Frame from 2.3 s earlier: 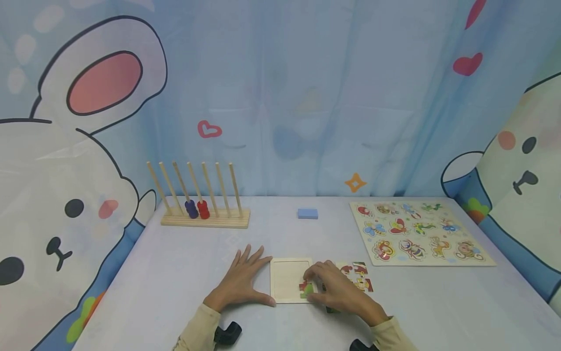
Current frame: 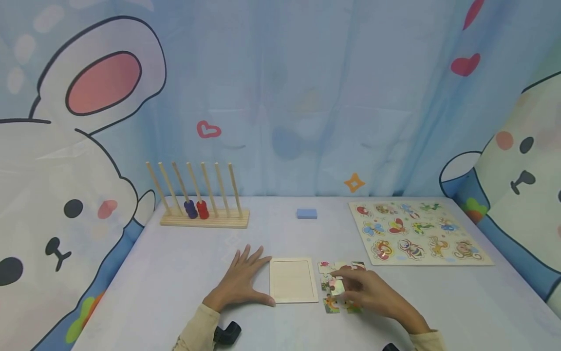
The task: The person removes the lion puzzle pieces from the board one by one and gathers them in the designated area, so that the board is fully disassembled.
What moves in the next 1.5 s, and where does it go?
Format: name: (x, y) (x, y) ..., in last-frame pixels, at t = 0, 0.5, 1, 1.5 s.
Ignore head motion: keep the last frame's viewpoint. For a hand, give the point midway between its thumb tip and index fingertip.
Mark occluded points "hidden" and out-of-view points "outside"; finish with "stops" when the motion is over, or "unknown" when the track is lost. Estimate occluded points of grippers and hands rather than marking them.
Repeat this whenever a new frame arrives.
green and red jigsaw piece: (337, 286) (361, 294) (376, 303) (376, 304)
right hand: (348, 283) (370, 289) (386, 298) (385, 299)

